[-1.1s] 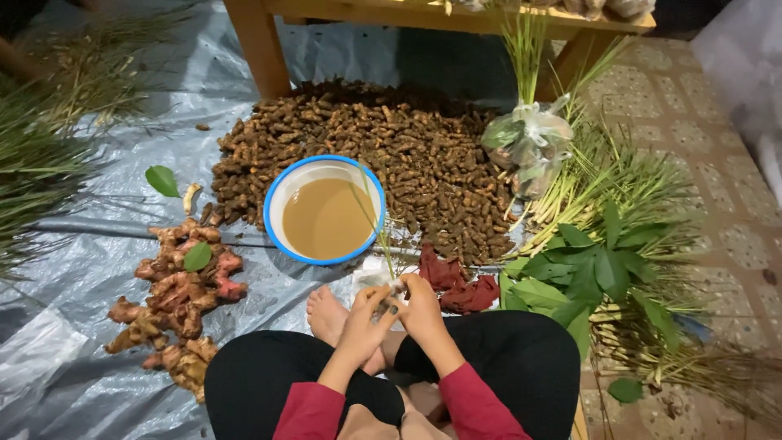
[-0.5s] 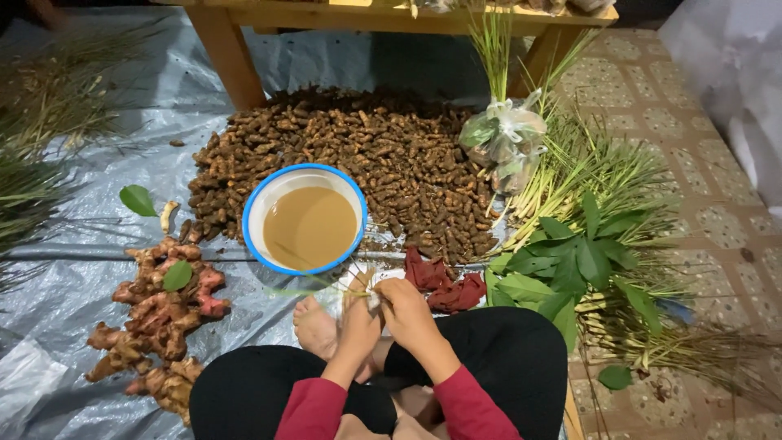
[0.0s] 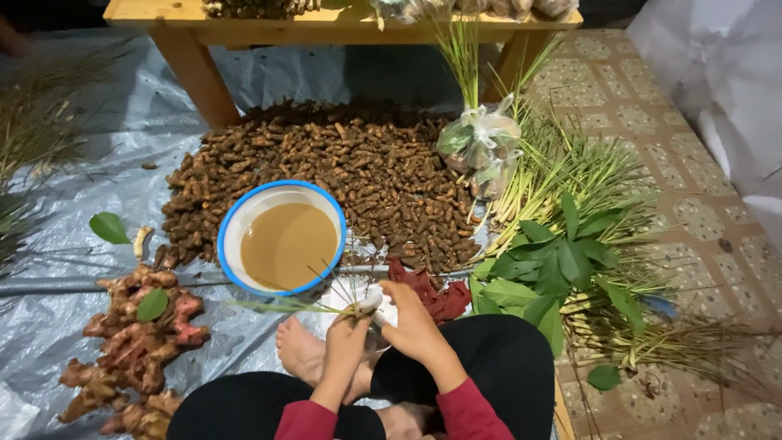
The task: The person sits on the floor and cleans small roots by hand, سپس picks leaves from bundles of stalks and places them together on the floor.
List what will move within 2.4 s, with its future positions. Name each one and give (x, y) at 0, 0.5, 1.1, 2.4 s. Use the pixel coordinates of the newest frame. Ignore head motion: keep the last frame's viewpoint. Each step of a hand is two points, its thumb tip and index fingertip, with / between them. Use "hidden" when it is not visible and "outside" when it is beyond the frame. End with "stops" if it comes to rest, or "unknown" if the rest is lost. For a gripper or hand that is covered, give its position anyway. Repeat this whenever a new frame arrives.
small clear plastic bag with green stalks: (373, 310) (407, 276) (464, 175) (457, 176)
left hand: (366, 316)/(372, 307) (407, 287)/(394, 254) (362, 312)/(366, 304) (349, 325)/(352, 321)
right hand: (388, 325)/(379, 285) (413, 278)/(412, 275) (476, 172)/(479, 175) (420, 317)/(423, 301)

